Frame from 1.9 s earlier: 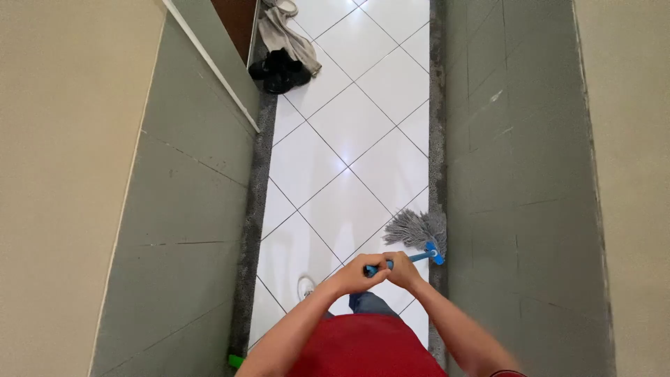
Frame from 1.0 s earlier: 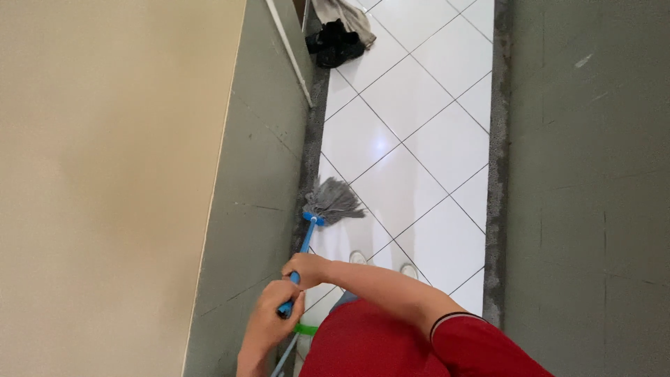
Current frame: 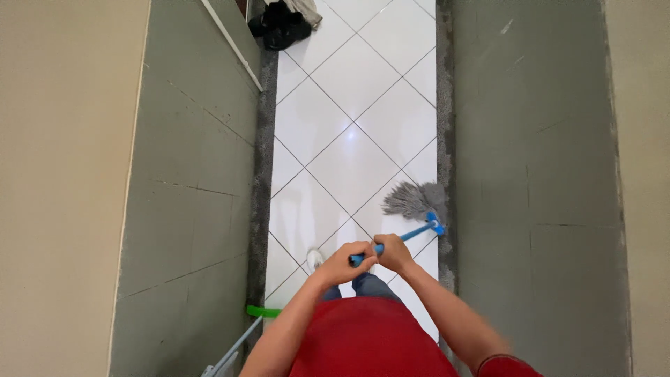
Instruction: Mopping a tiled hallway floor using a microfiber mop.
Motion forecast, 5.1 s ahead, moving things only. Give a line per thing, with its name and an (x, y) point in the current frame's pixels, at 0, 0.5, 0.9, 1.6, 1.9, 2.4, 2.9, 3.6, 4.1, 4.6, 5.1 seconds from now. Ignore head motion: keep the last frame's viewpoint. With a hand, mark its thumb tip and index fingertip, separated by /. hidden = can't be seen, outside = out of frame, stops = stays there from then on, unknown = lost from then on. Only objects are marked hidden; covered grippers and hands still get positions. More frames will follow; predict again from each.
blue-handled mop with gray strands: (432, 223) (353, 226) (224, 241) (368, 256) (441, 273) (415, 292) (275, 314) (352, 339) (467, 359) outside outside
left hand: (378, 259)/(368, 264) (265, 294)/(259, 304) (213, 326)/(208, 338) (331, 335)/(322, 345) (400, 335)/(390, 340) (384, 376)/outside outside outside outside outside outside
right hand: (372, 250)/(379, 251) (297, 271)/(295, 271) (224, 302)/(226, 302) (332, 301)/(341, 300) (386, 300)/(394, 300) (373, 325)/(381, 320) (276, 363)/(283, 355) (321, 370)/(332, 369) (409, 365)/(415, 366) outside outside

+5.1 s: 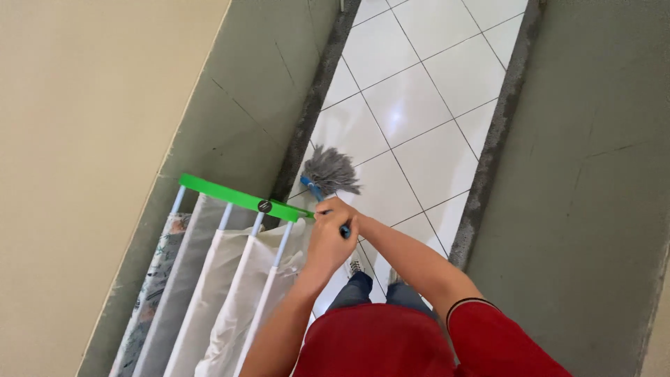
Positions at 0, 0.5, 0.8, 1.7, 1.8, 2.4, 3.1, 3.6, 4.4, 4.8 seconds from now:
blue-handled mop with gray strands: (312, 185) (396, 225) (462, 267) (396, 289) (361, 285) (429, 330) outside (350, 364) outside outside
left hand: (355, 220)/(348, 231) (397, 265)/(388, 279) (469, 321)/(454, 322) (368, 374)/outside (357, 375)/outside outside outside outside outside outside
right hand: (314, 214)/(323, 220) (364, 253)/(376, 255) (417, 287)/(425, 288) (347, 311)/(361, 317) (327, 313)/(346, 321) (368, 351)/(373, 345) outside (317, 373)/outside outside outside

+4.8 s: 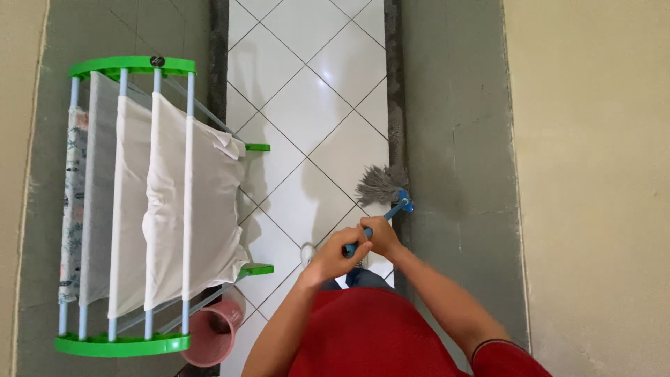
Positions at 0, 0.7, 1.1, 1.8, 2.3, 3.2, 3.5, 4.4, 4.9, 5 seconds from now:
blue-handled mop with gray strands: (403, 201) (260, 222) (234, 248) (370, 262) (367, 292) (258, 340) (342, 346) outside outside outside
left hand: (369, 246)/(362, 255) (247, 297)/(232, 312) (225, 304)/(211, 321) (359, 338)/(347, 344) (330, 376)/outside outside outside outside outside outside
right hand: (359, 235)/(367, 235) (246, 267)/(264, 270) (245, 285)/(248, 282) (343, 297)/(350, 297) (330, 318)/(339, 322) (251, 368)/(256, 367) (308, 369)/(313, 368) outside outside outside

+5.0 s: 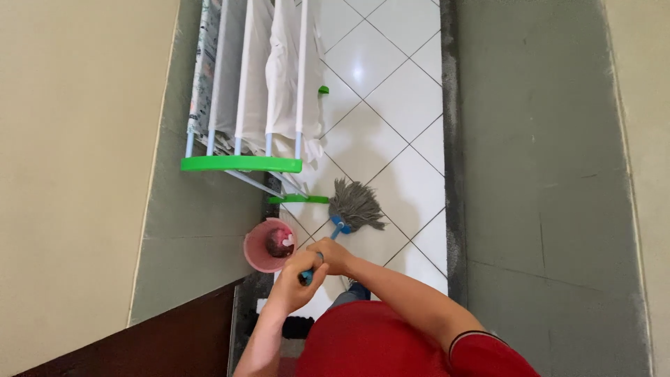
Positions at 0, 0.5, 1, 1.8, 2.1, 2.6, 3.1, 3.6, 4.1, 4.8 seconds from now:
blue-handled mop with gray strands: (340, 225) (427, 253) (497, 299) (336, 306) (302, 322) (401, 344) (462, 371) outside outside outside
left hand: (325, 265)/(313, 277) (408, 288)/(398, 294) (469, 341)/(459, 344) outside outside outside outside outside outside outside
right hand: (316, 263)/(321, 262) (379, 272)/(382, 274) (435, 307)/(441, 309) (303, 333)/(319, 336) (287, 356)/(294, 354) (354, 372)/(369, 370) (418, 376)/(423, 374) outside outside outside

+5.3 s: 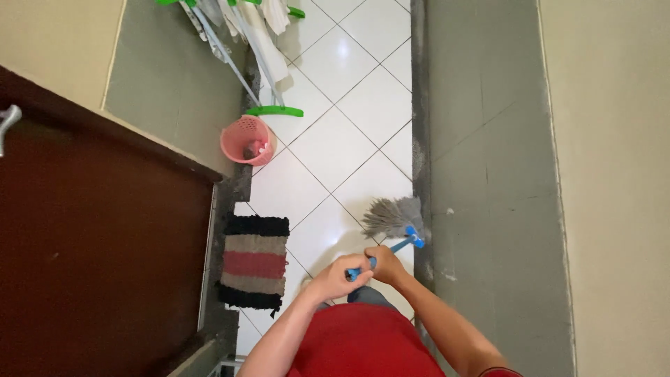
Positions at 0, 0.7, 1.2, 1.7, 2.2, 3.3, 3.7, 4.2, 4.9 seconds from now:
blue-handled mop with gray strands: (412, 237) (272, 233) (286, 254) (414, 295) (368, 324) outside outside outside outside
left hand: (374, 273)/(364, 277) (221, 312)/(215, 325) (227, 337)/(223, 349) (348, 360)/(346, 363) outside outside outside outside outside
right hand: (365, 266)/(369, 265) (239, 290)/(241, 290) (245, 312)/(255, 308) (354, 332)/(354, 327) (316, 353)/(317, 354) outside outside outside outside

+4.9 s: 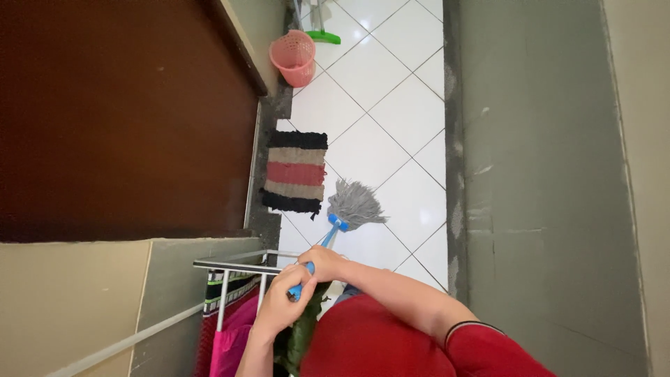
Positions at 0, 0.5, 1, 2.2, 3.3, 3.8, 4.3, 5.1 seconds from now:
blue-handled mop with gray strands: (338, 223) (422, 242) (467, 268) (414, 295) (431, 331) outside outside outside
left hand: (315, 279)/(303, 294) (397, 304)/(387, 313) (439, 316)/(431, 317) (411, 372)/outside outside outside outside outside
right hand: (306, 273)/(316, 268) (375, 288)/(384, 284) (413, 293)/(424, 290) (382, 340)/(391, 330) outside/(391, 372) outside outside outside

